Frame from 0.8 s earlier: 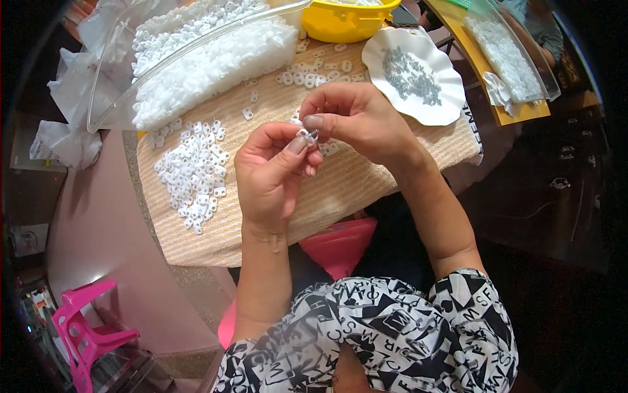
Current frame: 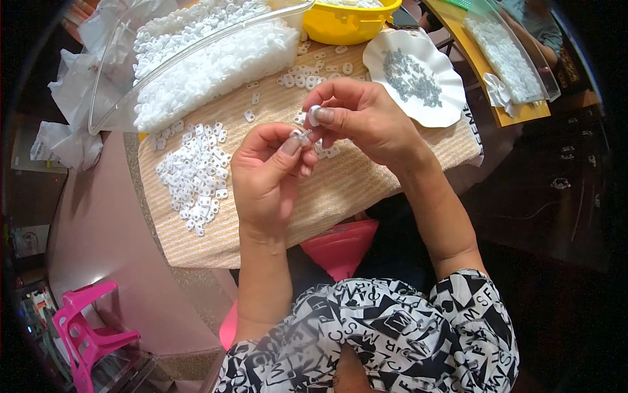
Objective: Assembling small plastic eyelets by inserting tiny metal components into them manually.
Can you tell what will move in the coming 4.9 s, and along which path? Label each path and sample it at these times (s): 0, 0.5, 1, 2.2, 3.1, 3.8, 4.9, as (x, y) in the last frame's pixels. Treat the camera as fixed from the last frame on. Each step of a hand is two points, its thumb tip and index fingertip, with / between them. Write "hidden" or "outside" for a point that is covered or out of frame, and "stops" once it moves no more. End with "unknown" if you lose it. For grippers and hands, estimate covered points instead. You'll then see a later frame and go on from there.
white plastic eyelet base: (299, 137) (298, 133) (299, 132) (307, 141) (307, 151) (311, 154) (342, 54)
white plastic eyelet cover: (314, 116) (315, 117) (314, 121) (311, 127) (309, 141) (311, 149) (342, 51)
left hand: (293, 142)/(295, 131) (293, 138)/(293, 127) (294, 137)/(297, 128) (307, 145)/(301, 120) (312, 159)/(305, 126) (317, 164)/(306, 139) (301, 139)/(288, 117)
right hand: (319, 115)/(310, 111) (324, 120)/(315, 112) (322, 124)/(313, 115) (319, 126)/(317, 126) (320, 139)/(321, 136) (319, 150)/(320, 145) (357, 55)/(352, 50)

